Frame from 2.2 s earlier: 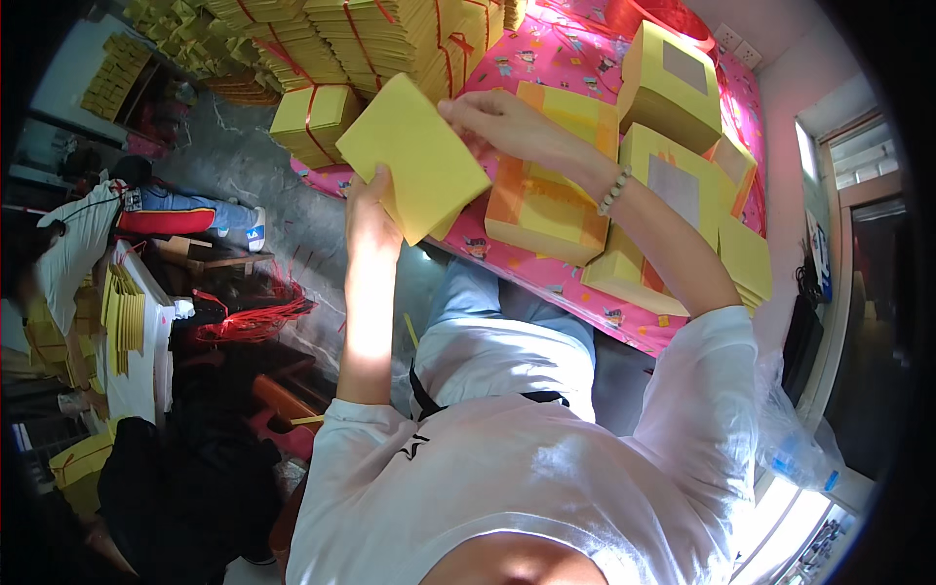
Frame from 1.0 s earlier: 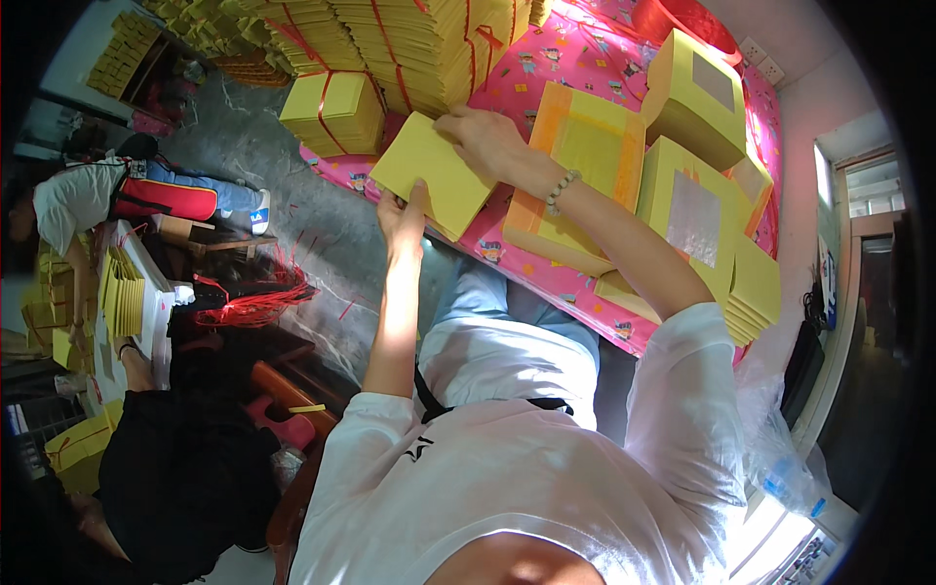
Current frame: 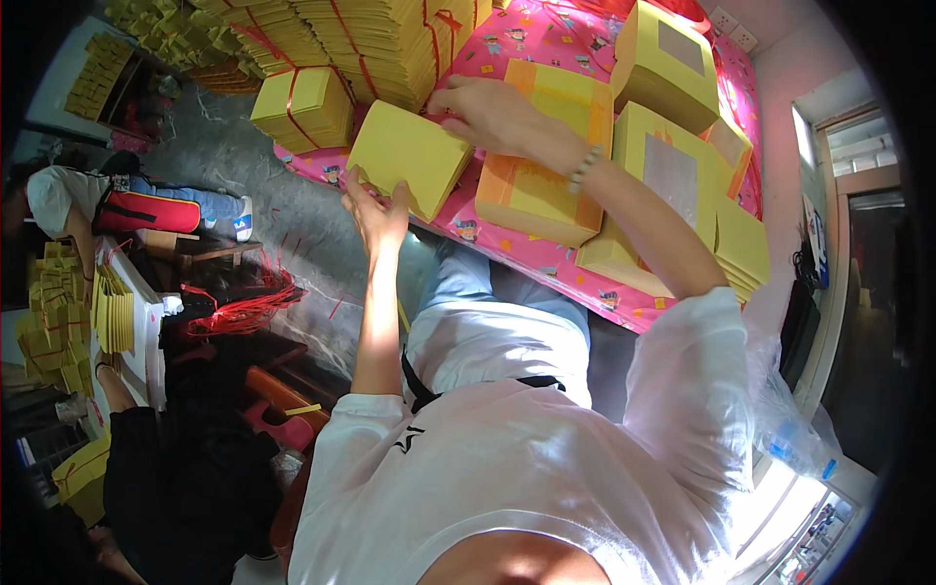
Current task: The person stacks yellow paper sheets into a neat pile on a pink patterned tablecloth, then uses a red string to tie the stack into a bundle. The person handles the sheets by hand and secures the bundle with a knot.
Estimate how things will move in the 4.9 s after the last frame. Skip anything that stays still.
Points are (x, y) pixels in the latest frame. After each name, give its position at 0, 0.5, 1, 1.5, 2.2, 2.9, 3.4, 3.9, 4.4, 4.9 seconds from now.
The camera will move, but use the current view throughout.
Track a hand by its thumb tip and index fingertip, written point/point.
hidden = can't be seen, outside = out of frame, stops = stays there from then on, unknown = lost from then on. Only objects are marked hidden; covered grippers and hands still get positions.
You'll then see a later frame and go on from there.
yellow joss paper sheaf: (553, 120) (553, 120) (558, 135) (557, 135) (562, 126) (565, 125) (567, 138) (566, 140) (564, 143) (574, 147)
left hand: (402, 185)/(352, 170) (473, 190)/(459, 158) (501, 212)/(508, 173) (501, 207)/(505, 176) (521, 191)/(540, 167) (529, 160)/(537, 134) (544, 154)/(534, 105) (547, 134)/(546, 109) (548, 133)/(553, 116) (556, 137)/(551, 105)
right hand: (448, 124)/(439, 108) (569, 226)/(584, 199) (579, 207)/(593, 200) (575, 198)/(593, 195) (578, 187)/(591, 180) (571, 183)/(578, 105) (574, 163)/(576, 110) (584, 134)/(576, 114) (580, 136)/(572, 114) (585, 151)/(583, 119)

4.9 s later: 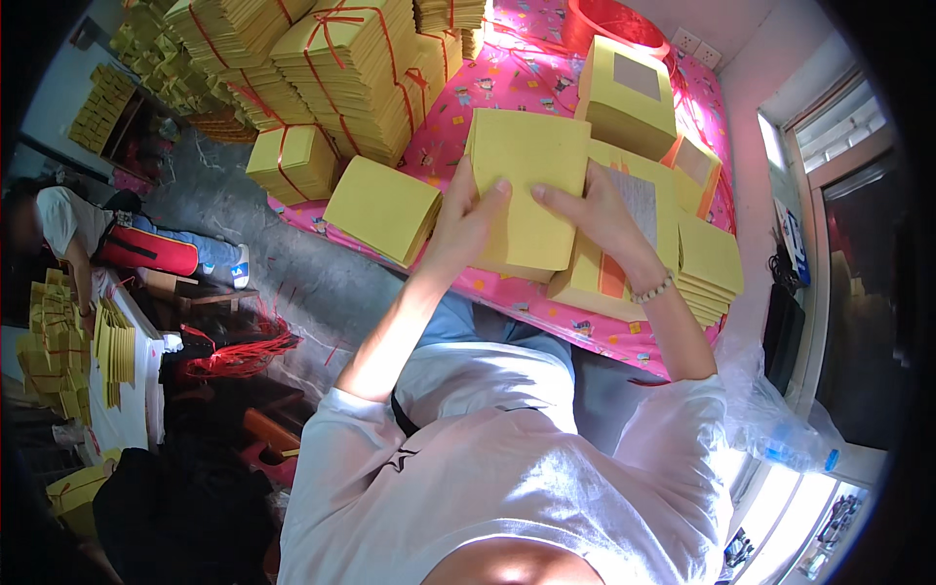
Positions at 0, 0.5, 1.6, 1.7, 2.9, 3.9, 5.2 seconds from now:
yellow joss paper sheaf: (526, 187) (536, 196) (506, 215) (505, 216) (475, 198) (447, 216) (384, 204)
left hand: (509, 180)/(505, 151) (512, 198)/(508, 161) (475, 193)/(479, 183) (473, 194)/(478, 183) (447, 176)/(454, 161) (415, 210)/(415, 190) (372, 216)/(369, 206)
right hand: (536, 190)/(537, 160) (543, 214)/(546, 175) (546, 174)/(548, 188) (544, 174)/(548, 192) (500, 215)/(504, 218) (489, 194)/(491, 200) (399, 174)/(409, 173)

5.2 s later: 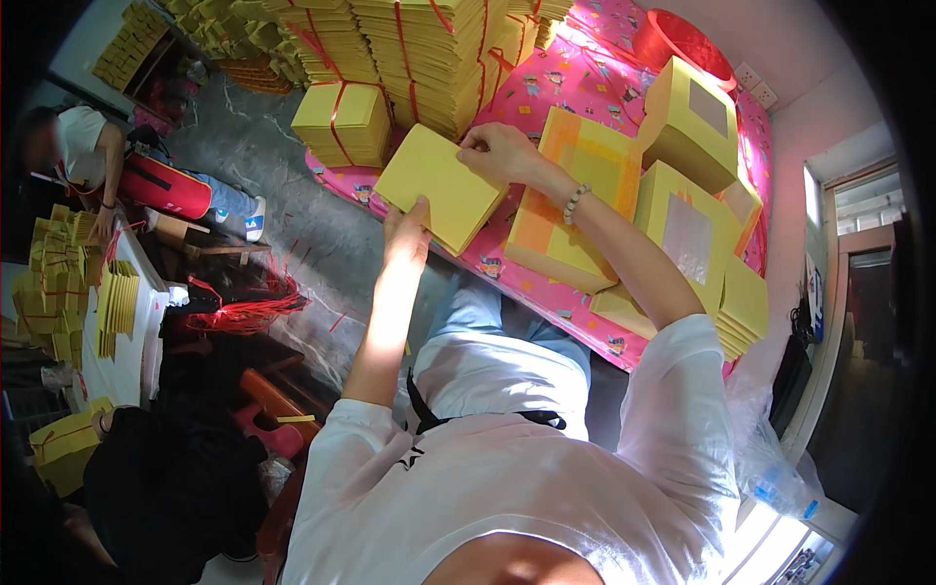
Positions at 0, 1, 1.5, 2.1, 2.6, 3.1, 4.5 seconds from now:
left hand: (422, 194)/(418, 182) (431, 209)/(388, 182) (426, 209)/(391, 184) (513, 245)/(530, 214) (514, 248)/(529, 220) (517, 244)/(528, 219) (531, 245)/(531, 229)
right hand: (461, 156)/(469, 155) (470, 156)/(483, 147) (583, 269)/(594, 243) (594, 262)/(599, 254) (597, 251)/(600, 247) (595, 251)/(601, 250) (590, 264)/(602, 249)

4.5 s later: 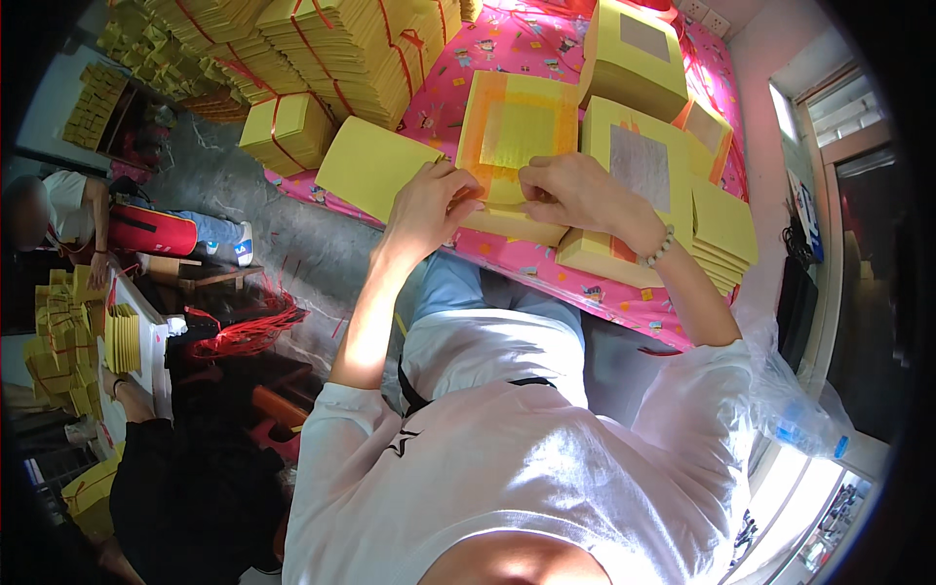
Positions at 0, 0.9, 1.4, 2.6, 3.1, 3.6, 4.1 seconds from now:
yellow joss paper sheaf: (518, 137) (524, 112) (519, 124) (526, 143) (530, 146) (532, 152) (516, 140)
left hand: (476, 206)/(472, 191) (473, 146)/(479, 129) (503, 151)/(481, 102) (503, 125)/(506, 114) (505, 131)/(502, 118) (503, 136)/(502, 124) (490, 119)/(494, 110)
right hand: (538, 213)/(548, 196) (555, 129)/(591, 78) (533, 165)/(537, 104) (540, 137)/(532, 121) (540, 157)/(543, 121) (540, 161)/(539, 138) (526, 120)/(523, 126)

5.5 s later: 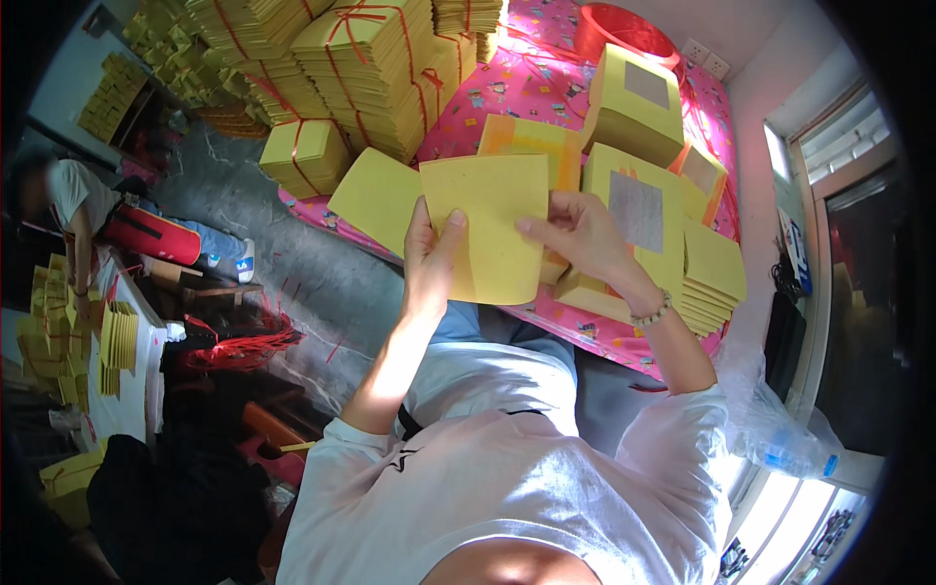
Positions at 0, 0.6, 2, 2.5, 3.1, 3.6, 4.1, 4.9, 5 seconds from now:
yellow joss paper sheaf: (487, 228) (414, 246) (391, 197) (390, 199) (399, 201) (403, 198) (397, 201) stops
yellow joss paper sheaf: (531, 142) (531, 142) (531, 142) (531, 142) (531, 142) (531, 142) (531, 142) (525, 184) (526, 184)
left hand: (460, 211)/(462, 196) (392, 250)/(385, 223) (380, 205)/(375, 198) (378, 209)/(336, 197) (410, 204)/(408, 178) (404, 202)/(400, 174) (406, 200)/(403, 171) (464, 247)/(478, 223) (464, 246)/(478, 223)
right hand: (523, 222)/(516, 216) (473, 273)/(481, 272) (433, 184)/(441, 175) (422, 189)/(407, 165) (427, 196)/(415, 171) (493, 215)/(492, 190) (531, 258)/(534, 236) (531, 242)/(534, 241) (532, 241)/(534, 240)

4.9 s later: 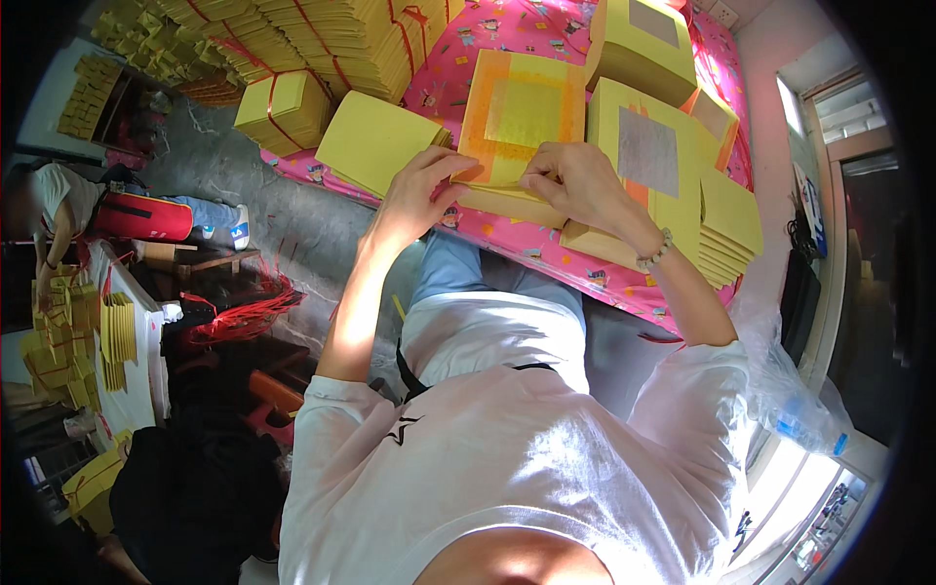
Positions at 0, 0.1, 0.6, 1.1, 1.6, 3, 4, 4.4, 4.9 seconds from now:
yellow joss paper sheaf: (524, 118) (524, 119) (524, 119) (526, 105) (497, 86) (549, 136) (532, 109) (536, 115) (534, 120)
left hand: (460, 191)/(473, 163) (460, 190)/(473, 164) (462, 192)/(472, 165) (493, 163)/(511, 137) (438, 123)/(442, 110) (526, 142)/(522, 110) (513, 122)/(499, 82) (515, 113)/(509, 80) (514, 93)/(515, 80)
right hand: (533, 182)/(537, 182) (534, 182)/(536, 180) (530, 181)/(536, 180) (536, 152)/(538, 140) (640, 43)/(610, 41) (572, 42)/(515, 61) (549, 118)/(559, 73) (556, 114)/(560, 78) (552, 104)/(541, 91)

